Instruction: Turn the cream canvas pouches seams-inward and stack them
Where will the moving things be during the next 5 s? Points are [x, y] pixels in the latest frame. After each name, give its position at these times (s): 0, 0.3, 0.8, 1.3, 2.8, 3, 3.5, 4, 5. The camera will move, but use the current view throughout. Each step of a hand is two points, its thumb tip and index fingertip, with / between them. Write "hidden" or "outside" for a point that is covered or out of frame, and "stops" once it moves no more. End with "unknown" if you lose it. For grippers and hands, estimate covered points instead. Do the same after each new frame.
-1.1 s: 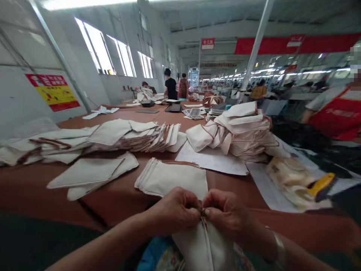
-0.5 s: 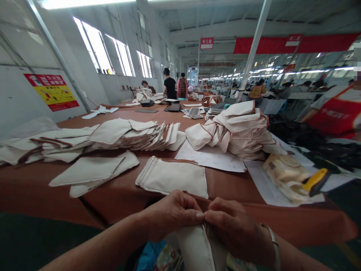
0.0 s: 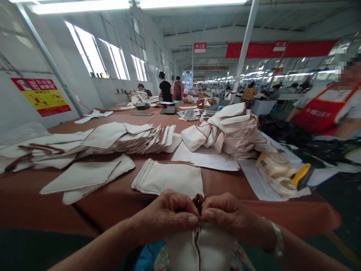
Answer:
cream canvas pouch with brown trim: [200, 245] [200, 246] [198, 242] [184, 240] [187, 244] [189, 240] [196, 239] [194, 243] [198, 254]
left hand: [200, 223]/[198, 229] [201, 223]/[194, 229] [185, 217]/[177, 225] [172, 221]/[165, 221] [195, 222]/[192, 223] [197, 217]/[194, 222] [190, 211]/[190, 218] [190, 217]/[187, 224] [200, 230]/[197, 231]
right hand: [207, 215]/[213, 230] [210, 208]/[212, 227] [212, 207]/[217, 215] [205, 213]/[211, 211] [201, 225]/[202, 222] [200, 208]/[201, 217] [193, 212]/[198, 212] [199, 212]/[197, 214] [203, 222]/[205, 233]

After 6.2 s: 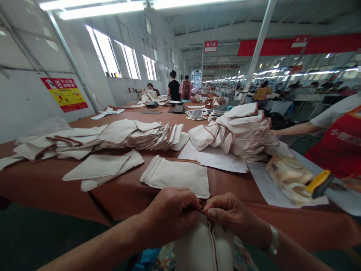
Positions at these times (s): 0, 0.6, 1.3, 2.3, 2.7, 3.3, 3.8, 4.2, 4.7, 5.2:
cream canvas pouch with brown trim: [204, 244] [209, 246] [206, 256] [217, 256] [217, 254] [220, 257] [225, 253] [233, 251] [234, 154] [184, 154]
left hand: [195, 214]/[198, 217] [200, 210]/[197, 214] [201, 234]/[201, 235] [209, 226]/[197, 236] [206, 201]/[201, 229] [215, 226]/[199, 231] [217, 224]/[199, 230] [211, 209]/[198, 222] [175, 175]/[171, 161] [192, 165]/[194, 159]
right hand: [210, 215]/[207, 222] [203, 229]/[212, 229] [209, 228]/[204, 229] [214, 232]/[215, 239] [213, 228]/[223, 237] [211, 223]/[217, 232] [219, 218]/[220, 228] [215, 210]/[215, 214] [206, 152]/[201, 153] [230, 138]/[231, 138]

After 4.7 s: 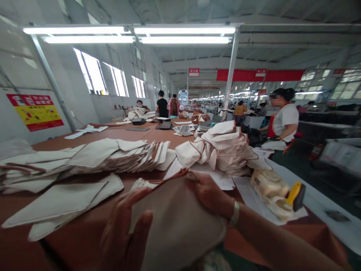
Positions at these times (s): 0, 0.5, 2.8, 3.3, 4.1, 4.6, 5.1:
cream canvas pouch with brown trim: [178, 222] [163, 192] [158, 203] stops
cream canvas pouch with brown trim: hidden hidden [185, 248] [191, 259] outside outside outside
left hand: [151, 213]/[149, 195] [178, 190]/[180, 182] unknown
right hand: [187, 179]/[183, 180] [214, 158]/[215, 157] [188, 220]/[172, 207] unknown

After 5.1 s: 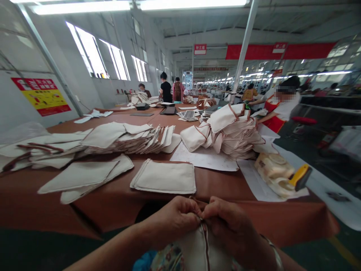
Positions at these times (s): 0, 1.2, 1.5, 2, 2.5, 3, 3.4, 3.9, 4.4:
cream canvas pouch with brown trim: [203, 248] [203, 252] [203, 257] [203, 263] [199, 268] [206, 267] [211, 268] outside outside
left hand: [200, 225]/[200, 228] [200, 219]/[193, 228] [206, 232]/[202, 229] [202, 224]/[200, 230] [205, 235]/[202, 232] [199, 240]/[201, 241] [197, 245]/[201, 246] [199, 253]/[206, 254] [212, 237]/[194, 250]
right hand: [210, 221]/[205, 225] [212, 230]/[208, 224] [210, 231]/[212, 232] [211, 232]/[215, 236] [214, 233]/[209, 238] [210, 225]/[213, 234] [203, 221]/[210, 238] [210, 237]/[218, 249] [217, 242]/[228, 254]

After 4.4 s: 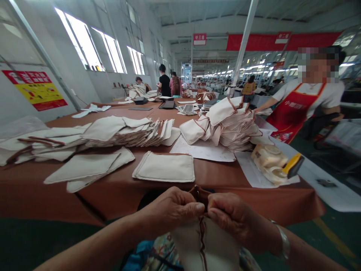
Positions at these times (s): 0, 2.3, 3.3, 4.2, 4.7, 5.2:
cream canvas pouch with brown trim: [205, 241] [232, 199] [190, 203] [196, 216] [199, 221] [195, 224]
right hand: [211, 213]/[220, 223] [249, 189]/[240, 194] [211, 179]/[211, 182] [199, 189]/[201, 198] [195, 200]/[198, 202] [205, 205]/[201, 210]

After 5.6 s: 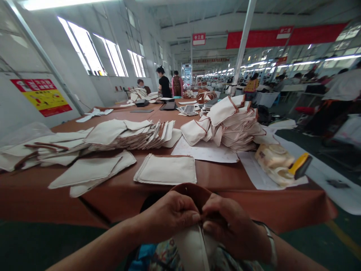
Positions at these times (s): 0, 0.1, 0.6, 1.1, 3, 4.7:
cream canvas pouch with brown trim: [195, 241] [199, 239] [199, 241] [196, 240] [163, 167] [168, 167]
left hand: [203, 216]/[197, 225] [204, 216]/[195, 225] [201, 218]/[195, 223] [191, 200]/[191, 230] [177, 161]/[178, 153] [111, 154]/[120, 160]
right hand: [210, 222]/[205, 216] [212, 205]/[206, 217] [205, 221]/[209, 227] [207, 218]/[210, 225] [226, 118]/[227, 119] [184, 154]/[186, 148]

